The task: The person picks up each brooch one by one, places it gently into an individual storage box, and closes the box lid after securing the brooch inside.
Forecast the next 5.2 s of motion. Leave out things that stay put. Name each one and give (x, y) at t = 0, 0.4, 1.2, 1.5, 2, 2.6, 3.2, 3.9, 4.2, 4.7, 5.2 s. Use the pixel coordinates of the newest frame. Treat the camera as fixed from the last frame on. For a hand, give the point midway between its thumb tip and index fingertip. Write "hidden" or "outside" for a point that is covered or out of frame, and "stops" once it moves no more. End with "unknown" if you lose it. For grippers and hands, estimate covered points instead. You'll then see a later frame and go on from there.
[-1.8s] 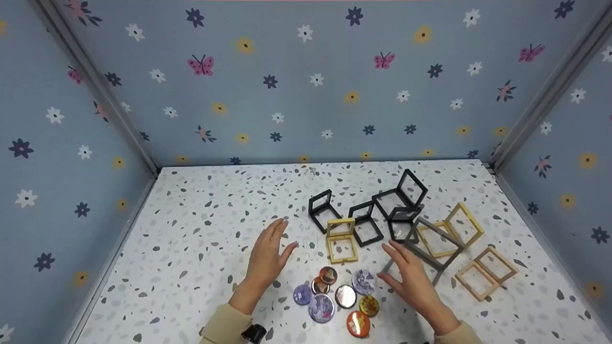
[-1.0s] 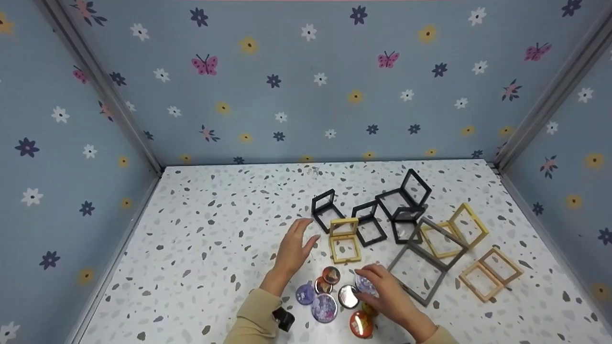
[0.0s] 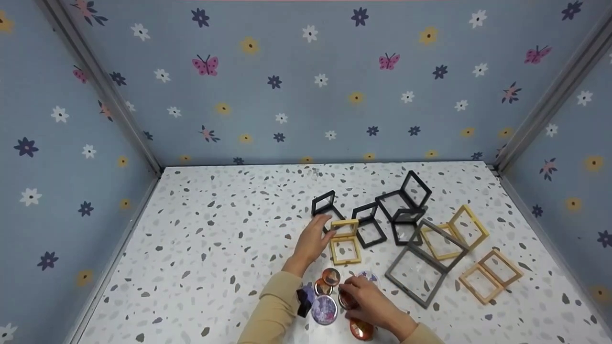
shiny round brooch with orange picture: (347, 298) (347, 300) (348, 300) (346, 300) (348, 289) (348, 269) (345, 258) stops
left hand: (326, 219) (332, 218) (329, 220) (328, 225) (325, 229) (323, 233) stops
right hand: (335, 295) (334, 297) (335, 296) (335, 294) (335, 282) (337, 262) (333, 252) stops

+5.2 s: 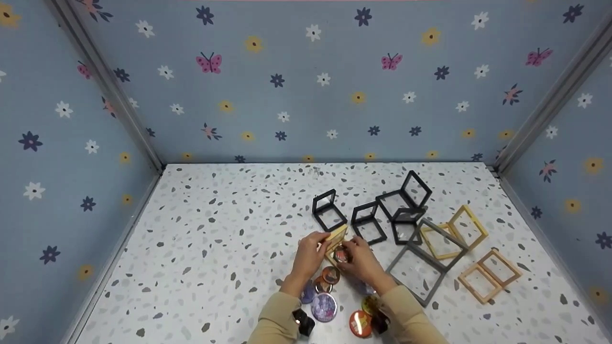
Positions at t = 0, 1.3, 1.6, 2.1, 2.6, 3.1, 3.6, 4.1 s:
left hand: (324, 233) (324, 233) (324, 234) (327, 237) (334, 246) (339, 256) (341, 263) (341, 263)
right hand: (332, 249) (350, 255) stops

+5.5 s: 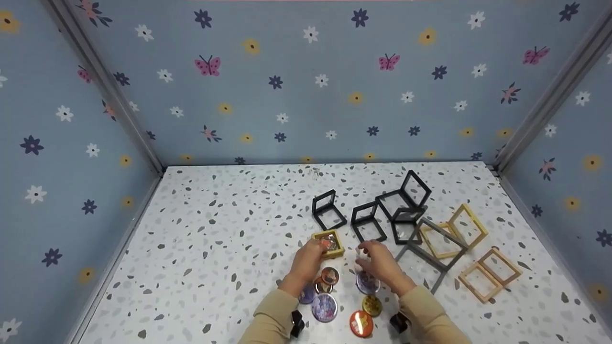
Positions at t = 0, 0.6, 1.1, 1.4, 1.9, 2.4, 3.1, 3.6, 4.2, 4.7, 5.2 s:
small yellow frame box: (328, 244) (318, 245) (307, 244) (302, 244) (294, 244) (287, 244) (272, 241) (262, 239) (253, 235) (243, 235) (234, 236)
shiny round brooch with orange picture: (327, 243) (317, 243) (306, 243) (301, 243) (293, 243) (286, 243) (271, 240) (261, 237) (252, 234) (242, 233) (233, 234)
small black frame box: (328, 211) (328, 211) (328, 211) (328, 211) (327, 211) (327, 212) (324, 218) (322, 223) (325, 230) (329, 235) (332, 241)
left hand: (318, 247) (309, 246) (299, 247) (292, 247) (285, 248) (279, 246) (263, 240) (251, 237) (238, 239) (228, 240) (219, 239)
right hand: (350, 250) (338, 225) (328, 200) (327, 193) (325, 192) (325, 194) (325, 200) (326, 204) (328, 213) (330, 219) (332, 223)

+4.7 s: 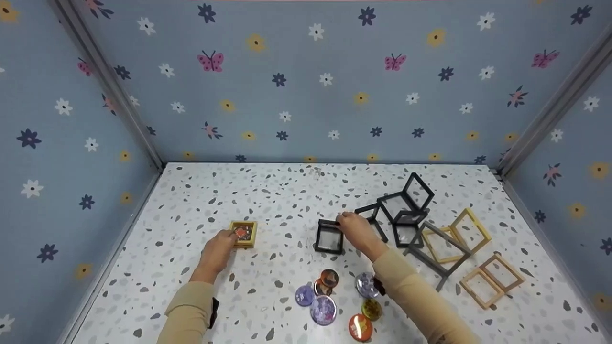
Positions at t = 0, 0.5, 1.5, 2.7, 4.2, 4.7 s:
small black frame box: (330, 237) (332, 242) (336, 247) stops
round brown portrait brooch: (329, 278) (329, 278) (329, 278) (330, 278) (331, 270) (332, 258)
left hand: (227, 239) (218, 238) (248, 242) (324, 273) (326, 265) (327, 252)
right hand: (331, 220) (333, 225) (338, 232) stops

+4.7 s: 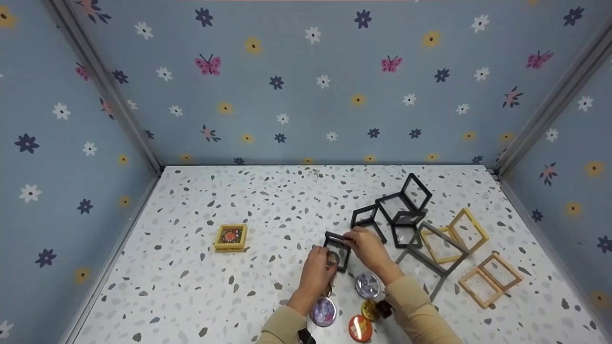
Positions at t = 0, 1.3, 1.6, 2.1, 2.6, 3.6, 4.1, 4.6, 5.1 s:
left hand: (326, 253) (331, 247) (330, 247) (319, 252) (315, 258) stops
right hand: (337, 235) (337, 235) (337, 235) (337, 236) (336, 238) (331, 256) stops

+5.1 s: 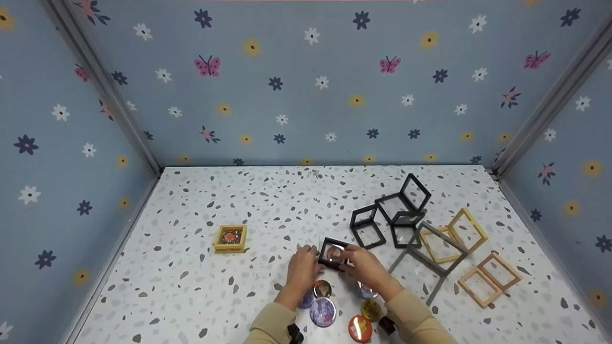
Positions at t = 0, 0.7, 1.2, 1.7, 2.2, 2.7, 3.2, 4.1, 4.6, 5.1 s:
small black frame box: (334, 253) (335, 255) (334, 255) (333, 255) (330, 257) (322, 257) (317, 255) (292, 247) (281, 242) hidden
round brown portrait brooch: (334, 253) (336, 254) (335, 254) (334, 255) (330, 256) (323, 256) (317, 255) (293, 246) (282, 242) hidden
small black frame box: (367, 227) (367, 227) (367, 227) (367, 228) (367, 229) (365, 232) (359, 238) (356, 248) (350, 252) (346, 256)
left hand: (314, 256) (323, 256) (325, 257) (325, 257) (322, 258) (316, 261) (307, 256) (284, 249) (272, 246) unknown
right hand: (331, 258) (355, 227) (366, 204) (364, 202) (368, 205) (369, 209) (367, 217) (364, 229) (358, 233) (354, 238)

